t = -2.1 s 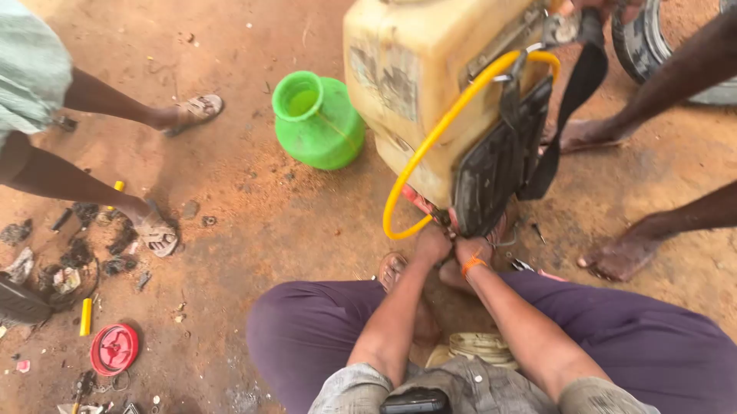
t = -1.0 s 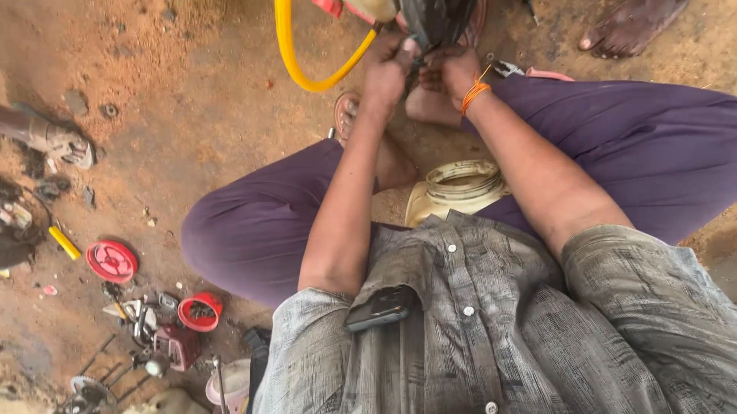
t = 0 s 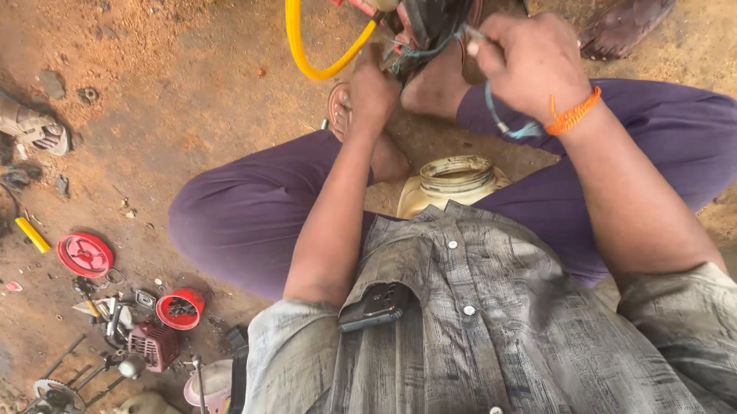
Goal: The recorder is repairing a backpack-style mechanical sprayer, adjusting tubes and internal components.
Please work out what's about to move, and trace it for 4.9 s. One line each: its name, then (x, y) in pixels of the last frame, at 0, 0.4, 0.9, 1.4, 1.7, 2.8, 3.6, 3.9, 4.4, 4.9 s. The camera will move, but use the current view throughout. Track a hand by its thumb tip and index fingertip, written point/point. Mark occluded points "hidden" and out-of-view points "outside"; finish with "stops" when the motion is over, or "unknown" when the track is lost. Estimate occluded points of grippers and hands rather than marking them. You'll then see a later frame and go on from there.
light blue cord: (466, 44) (370, 58) (343, 70) (341, 72) (374, 66) (440, 65) (415, 64) (411, 67) (409, 66) (467, 19)
black sprayer shoulder strap: (401, 63) (402, 72) (408, 71) (403, 65) (407, 77) (417, 72) (410, 75) (408, 77) (406, 78) (397, 78)
left hand: (388, 69)/(379, 43) (378, 56)/(379, 74) (401, 76)/(402, 54) (398, 78)/(392, 61) (397, 83)/(391, 60) (402, 69)/(402, 59) (400, 63)/(400, 53) (400, 57)/(397, 55) (400, 66)/(402, 51) (390, 59)/(391, 48)
right hand: (474, 45)/(483, 47) outside/(606, 25) (424, 68)/(421, 83) (414, 59)/(408, 64) (427, 68)/(426, 70) (468, 75)/(468, 62) (420, 75)/(424, 71) (416, 77)/(419, 73) (414, 74)/(416, 71) (407, 70)/(411, 65)

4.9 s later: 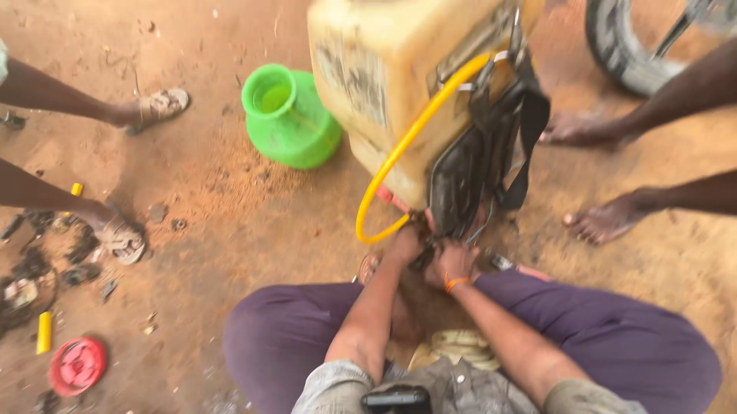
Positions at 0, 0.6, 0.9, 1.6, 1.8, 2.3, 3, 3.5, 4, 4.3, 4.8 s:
light blue cord: (484, 225) (493, 221) (489, 217) (445, 239) (446, 248) (444, 246) (437, 242) (436, 248) (446, 250) (452, 253) (455, 244)
black sprayer shoulder strap: (428, 251) (432, 250) (440, 235) (442, 237) (441, 247) (443, 246) (432, 247) (436, 256) (440, 253) (448, 244) (449, 235)
left hand: (426, 237)/(428, 230) (433, 232)/(433, 231) (430, 223)/(426, 220) (425, 227)/(420, 227) (429, 229)/(428, 217) (438, 235)/(438, 230) (427, 220)/(433, 225) (432, 250)/(423, 233) (430, 246)/(425, 236) (444, 249)/(434, 244) (428, 247)/(420, 236)
right hand: (437, 247)/(440, 244) (443, 244)/(444, 237) (443, 238)/(444, 235) (452, 248)/(454, 247) (450, 247)/(452, 245) (450, 246)/(447, 241) (447, 249)/(450, 249) (452, 256)/(453, 256) (451, 255)/(451, 246) (456, 256)/(458, 255) (474, 243)/(476, 239)

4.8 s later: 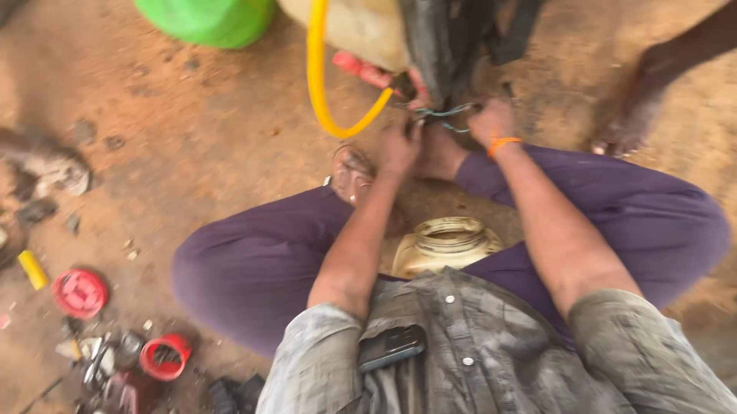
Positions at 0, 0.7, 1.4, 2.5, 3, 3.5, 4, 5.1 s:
light blue cord: (443, 114) (422, 123) (421, 119) (431, 115) (418, 110) (428, 109) (470, 111) (416, 138)
black sprayer shoulder strap: (435, 103) (427, 130) (419, 144) (436, 125) (418, 132) (420, 135) (423, 122) (431, 161)
left hand: (412, 124)/(401, 111) (418, 117)/(417, 103) (406, 113)/(400, 104) (424, 117)/(425, 102) (396, 100)/(395, 95) (430, 120)/(431, 114) (414, 113)/(420, 86) (418, 133)/(427, 135)
right hand: (467, 109)/(469, 102) (428, 139)/(434, 125) (434, 129)/(436, 119) (438, 121)/(439, 114) (433, 124)/(439, 116) (437, 120)/(434, 105) (493, 110)/(490, 122) (424, 122)/(425, 127)

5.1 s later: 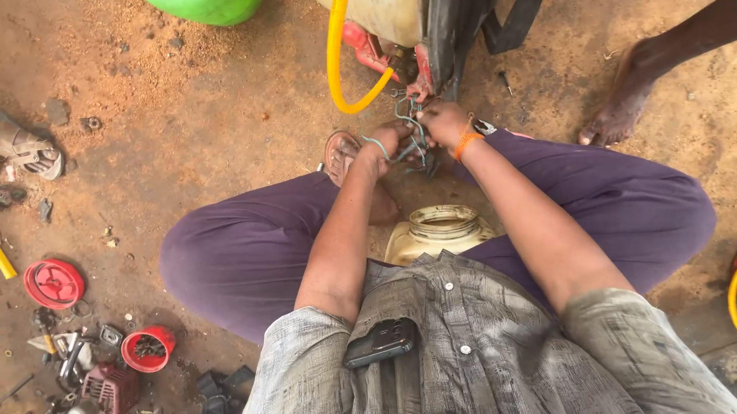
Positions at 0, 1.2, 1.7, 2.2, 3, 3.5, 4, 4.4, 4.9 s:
light blue cord: (409, 132) (541, 243) (573, 208) (546, 213) hidden hidden hidden hidden hidden
black sprayer shoulder strap: (424, 155) (612, 204) outside (732, 37) (446, 118) (451, 152) (463, 126) (439, 122) (440, 128)
left hand: (412, 127)/(420, 129) (455, 145)/(467, 122) (445, 203)/(449, 190) (451, 224)/(431, 161) (442, 156)/(441, 153) (439, 147)/(425, 154) (439, 148)/(434, 148) (436, 158)/(431, 153) (459, 165)/(432, 166)
right hand: (417, 116)/(418, 122) (628, 361)/(617, 348) (699, 231)/(712, 230) (687, 188)/(676, 163) (452, 181)/(451, 146) unknown

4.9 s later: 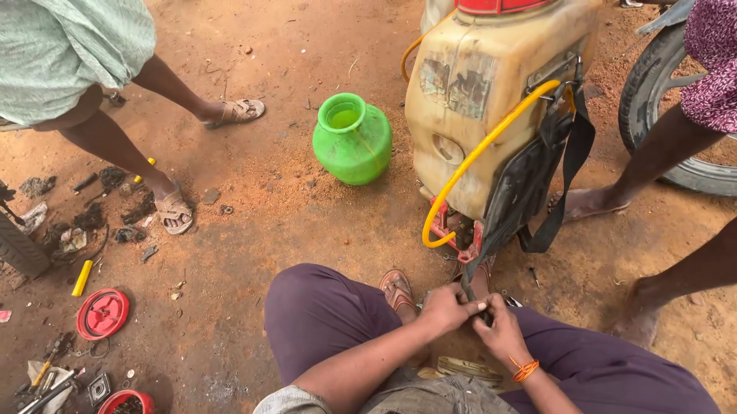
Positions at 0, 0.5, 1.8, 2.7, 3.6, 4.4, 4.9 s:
light blue cord: hidden (486, 321) (495, 302) (510, 308) (505, 335) (502, 320) (490, 331)
black sprayer shoulder strap: (474, 276) (489, 282) (483, 275) (516, 296) (520, 332) (503, 293) (499, 295)
left hand: (484, 306)/(461, 304) (484, 306)/(488, 293) (497, 304)/(491, 294) (502, 306)/(501, 299) (507, 328)/(501, 323) (512, 287)/(495, 310) (502, 275)/(494, 295)
right hand: (476, 318)/(483, 305) (491, 314)/(510, 293) (506, 300)/(507, 297) (539, 299)/(546, 298) (532, 309)/(531, 316) (516, 334)/(512, 319) (517, 328)/(520, 321)

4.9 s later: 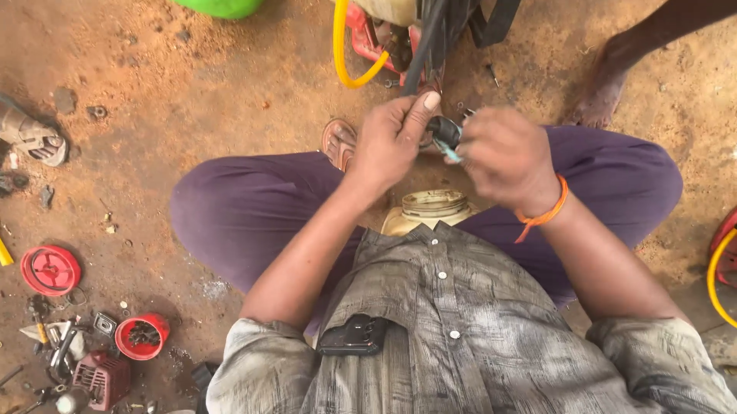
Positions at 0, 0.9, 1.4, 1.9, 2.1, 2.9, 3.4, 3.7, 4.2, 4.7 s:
light blue cord: (447, 149) (438, 141) (438, 187) (336, 95) stops
black sprayer shoulder strap: (435, 124) (425, 116) (390, 70) (427, 97) (420, 115) (441, 117) (465, 113) (514, 109) (530, 78) (500, 72)
left hand: (433, 98)/(431, 125) (431, 114)/(422, 114) (366, 61)/(380, 70) (408, 102)/(432, 141) (415, 113)/(417, 129) (433, 133)/(440, 125) (432, 134)/(440, 132) (453, 159)/(439, 135) (457, 121)/(466, 91) (438, 108)/(429, 83)
right hand: (463, 157)/(465, 150) (451, 147)/(461, 144) (456, 201)/(460, 189) (415, 139)/(432, 96) (433, 129)/(429, 98) (450, 151)/(449, 122) (462, 149)/(455, 130) (451, 161)/(457, 137) (463, 119)/(467, 103) (445, 106)/(459, 95)

